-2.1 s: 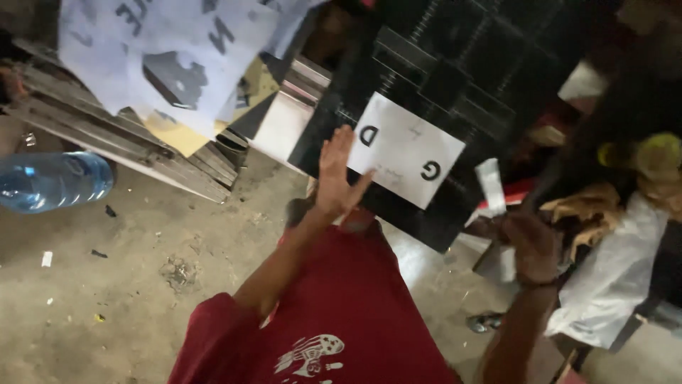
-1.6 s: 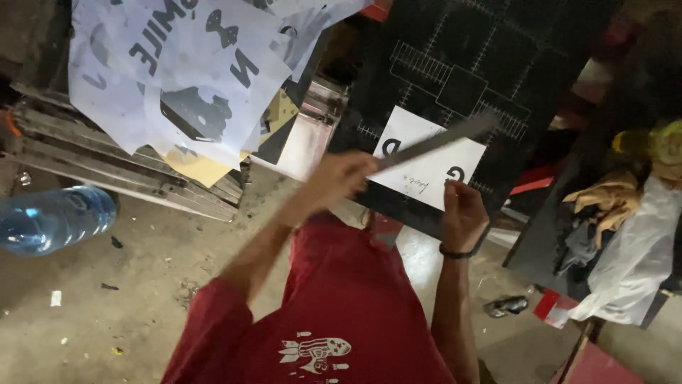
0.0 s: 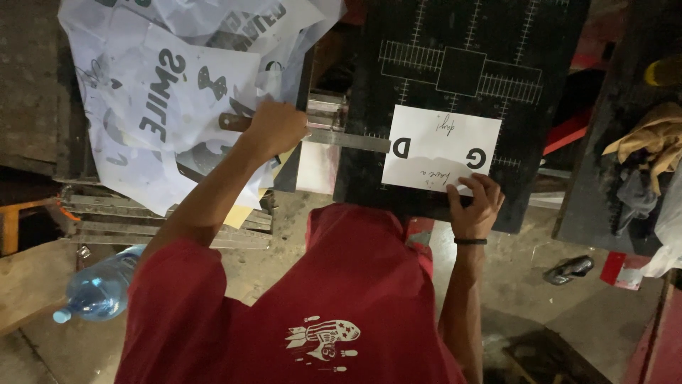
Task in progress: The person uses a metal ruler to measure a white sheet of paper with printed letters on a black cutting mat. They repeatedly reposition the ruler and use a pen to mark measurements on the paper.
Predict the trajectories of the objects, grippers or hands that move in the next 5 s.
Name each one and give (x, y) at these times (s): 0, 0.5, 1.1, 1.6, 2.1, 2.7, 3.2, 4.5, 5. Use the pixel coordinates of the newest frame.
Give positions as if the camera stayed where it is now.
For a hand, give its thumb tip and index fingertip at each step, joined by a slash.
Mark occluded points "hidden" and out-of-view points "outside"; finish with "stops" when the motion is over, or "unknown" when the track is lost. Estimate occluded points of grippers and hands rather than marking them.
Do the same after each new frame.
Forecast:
metal ruler: (309, 134) (311, 137) (311, 137) (312, 137) (310, 135) (311, 136) (310, 136) (491, 134) (512, 87)
left hand: (303, 131)/(292, 134) (307, 131)/(294, 137) (308, 132)/(295, 138) (308, 133)/(295, 136) (306, 132)/(295, 134) (308, 132)/(296, 133) (307, 132)/(296, 134) (438, 177)/(430, 162) (390, 180)/(382, 174)
right hand: (450, 186)/(462, 181) (449, 185)/(462, 181) (450, 187)/(462, 182) (452, 184)/(462, 181) (451, 184)/(462, 181) (451, 185)/(462, 181) (451, 184)/(462, 182) (479, 163)/(481, 159) (500, 119)/(516, 121)

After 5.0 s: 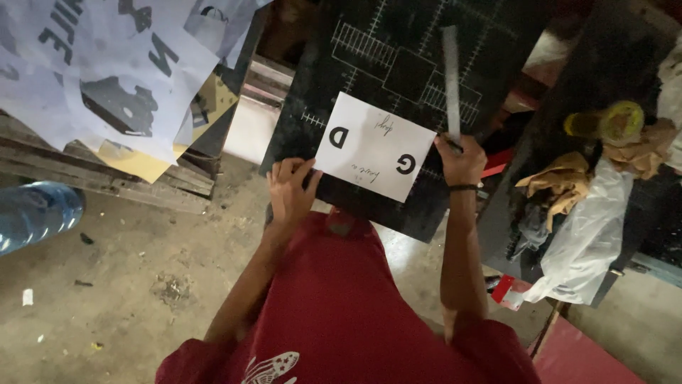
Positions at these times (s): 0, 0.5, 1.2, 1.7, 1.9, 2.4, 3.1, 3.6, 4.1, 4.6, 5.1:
metal ruler: (453, 109) (453, 99) (453, 98) (445, 103) (448, 101) (449, 100) (449, 101) (448, 102) (449, 103) (454, 107) (461, 170)
right hand: (437, 137)/(450, 142) (433, 132)/(445, 133) (440, 134)/(451, 134) (436, 136)/(445, 137) (439, 132)/(447, 136) (438, 134)/(445, 133) (439, 136)/(446, 136) (439, 135)/(446, 134) (440, 134)/(444, 135) (438, 134)/(448, 135) (478, 187)/(478, 194)

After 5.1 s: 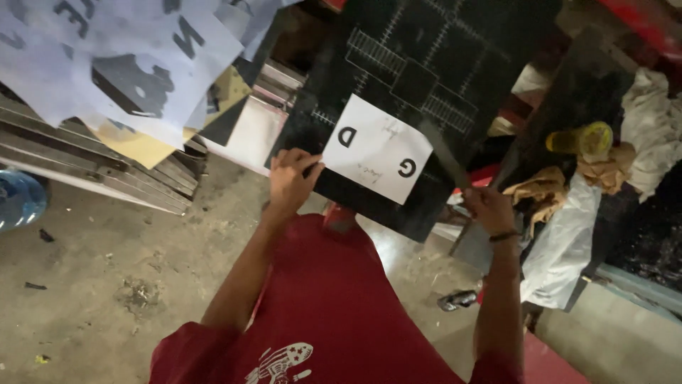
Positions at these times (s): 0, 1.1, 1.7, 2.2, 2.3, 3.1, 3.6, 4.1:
metal ruler: (456, 173) (473, 207) stops
right hand: (471, 189)/(470, 197) (478, 209)/(486, 213) (479, 205)/(488, 214) (478, 204)/(488, 215) (479, 205)/(488, 215) (480, 205)/(489, 214) (479, 204)/(488, 214) (491, 211)/(492, 213)

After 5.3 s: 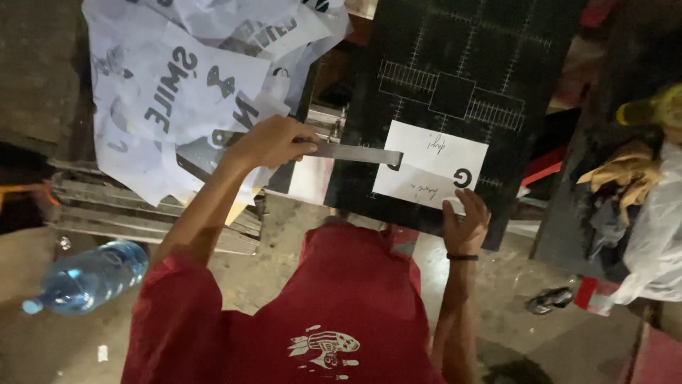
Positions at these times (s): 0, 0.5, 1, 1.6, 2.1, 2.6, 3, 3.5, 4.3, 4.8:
metal ruler: (314, 149) (312, 142) (310, 140) (310, 141) (310, 141) (308, 141) (309, 140) (319, 151) (444, 222) (408, 259)
left hand: (314, 147)/(319, 146) (310, 136)/(307, 141) (313, 141)/(306, 143) (310, 139)/(303, 143) (312, 142)/(303, 146) (303, 143)/(300, 146) (315, 142)/(306, 142) (310, 155)/(311, 147) (434, 238)/(432, 233) (400, 199)/(400, 191)
right hand: (447, 201)/(457, 192) (447, 199)/(457, 194) (448, 197)/(456, 194) (450, 196)/(456, 193) (450, 195)/(457, 193) (450, 196)/(457, 193) (450, 196)/(456, 192) (452, 197)/(460, 194) (433, 256)/(427, 252) (404, 286)/(393, 291)

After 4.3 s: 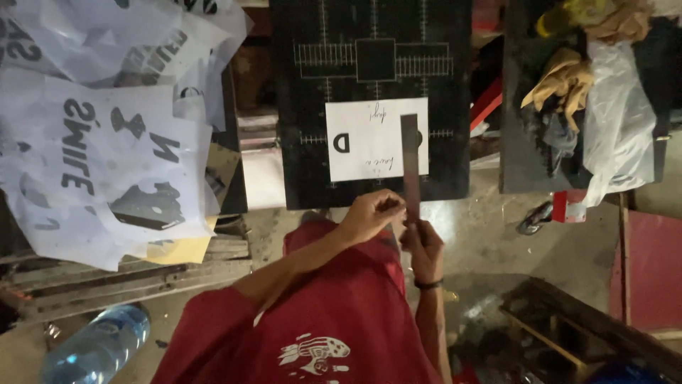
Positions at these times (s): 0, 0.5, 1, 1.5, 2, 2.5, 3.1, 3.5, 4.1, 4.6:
metal ruler: (411, 187) (391, 233) (390, 232) (392, 231) (391, 231) (392, 232) (392, 230) (397, 235) (421, 236) (390, 241)
left hand: (404, 207)/(402, 202) (361, 179)/(359, 171) (387, 193)/(392, 184) (387, 191)/(392, 177) (388, 191)/(391, 176) (388, 191)/(392, 175) (388, 191)/(392, 176) (389, 193)/(394, 178) (392, 165)/(403, 164) (377, 171)/(383, 168)
right hand: (411, 224)/(405, 221) (395, 261)/(388, 268) (392, 259)/(384, 267) (395, 258)/(387, 266) (394, 256)/(387, 263) (394, 256)/(387, 264) (393, 254)/(389, 269) (400, 260)/(392, 268) (420, 263)/(410, 267) (393, 270)/(391, 273)

